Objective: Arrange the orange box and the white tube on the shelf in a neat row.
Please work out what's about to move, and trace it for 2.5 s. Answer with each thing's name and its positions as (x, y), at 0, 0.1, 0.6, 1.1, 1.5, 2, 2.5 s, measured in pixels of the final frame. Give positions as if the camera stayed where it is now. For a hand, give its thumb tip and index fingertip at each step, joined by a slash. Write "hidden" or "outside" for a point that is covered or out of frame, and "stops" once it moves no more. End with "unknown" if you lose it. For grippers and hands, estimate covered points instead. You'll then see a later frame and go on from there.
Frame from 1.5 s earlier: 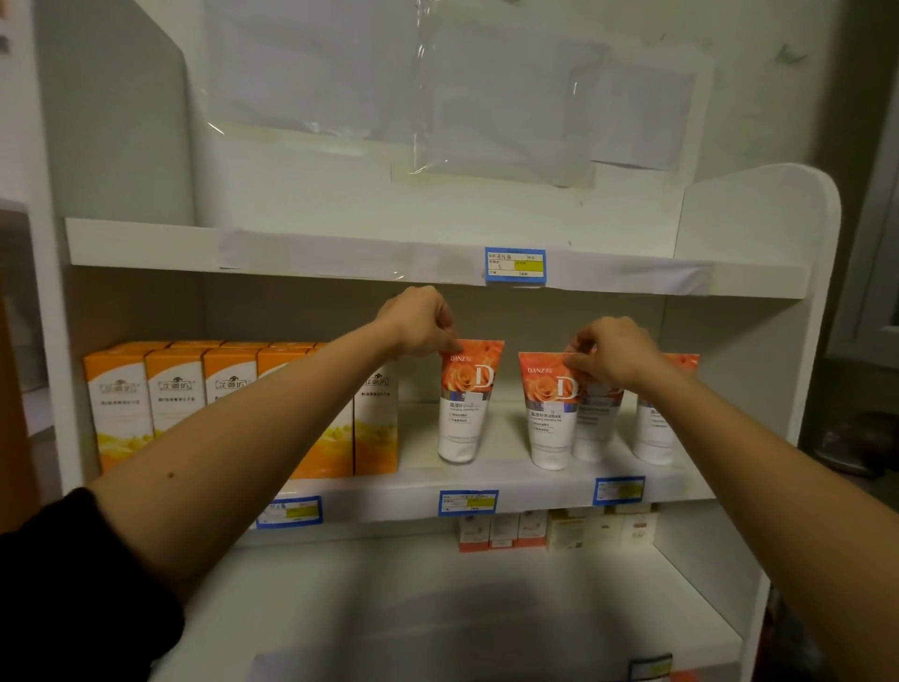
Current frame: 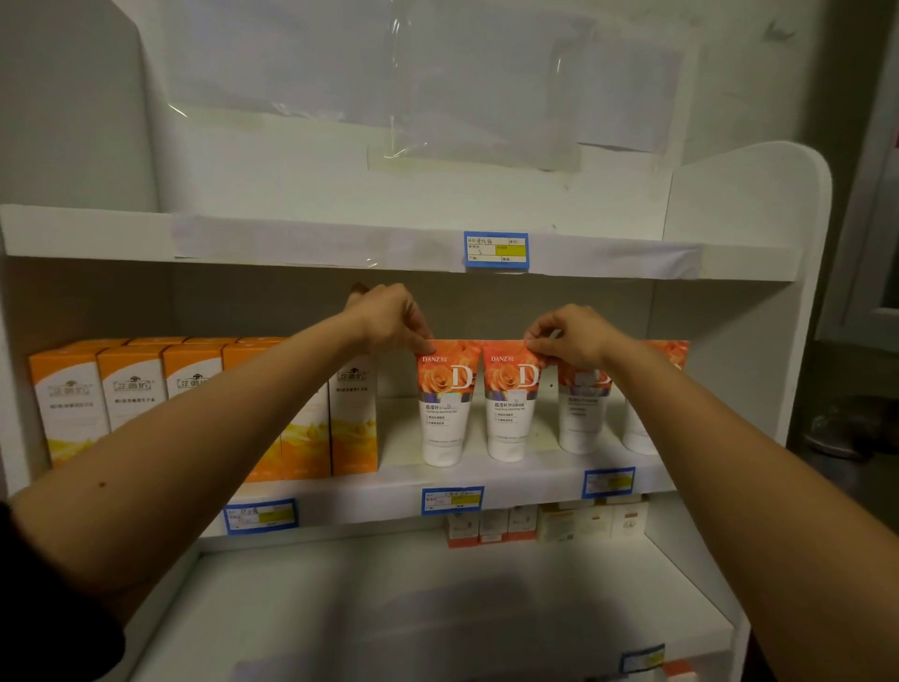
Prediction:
white tube with orange top: (445, 401) (446, 401) (464, 420) stops
left hand: (436, 343)/(430, 340) (434, 343)/(427, 342) (461, 321)/(455, 312) (561, 319)/(560, 317) (573, 336)/(567, 330) (567, 336)/(558, 330) (561, 335)/(557, 330)
right hand: (526, 340)/(523, 343) (528, 339)/(522, 343) (597, 316)/(590, 313) (667, 341)/(653, 326) (656, 340)/(646, 337) (644, 338)/(637, 339) (638, 338)/(630, 339)

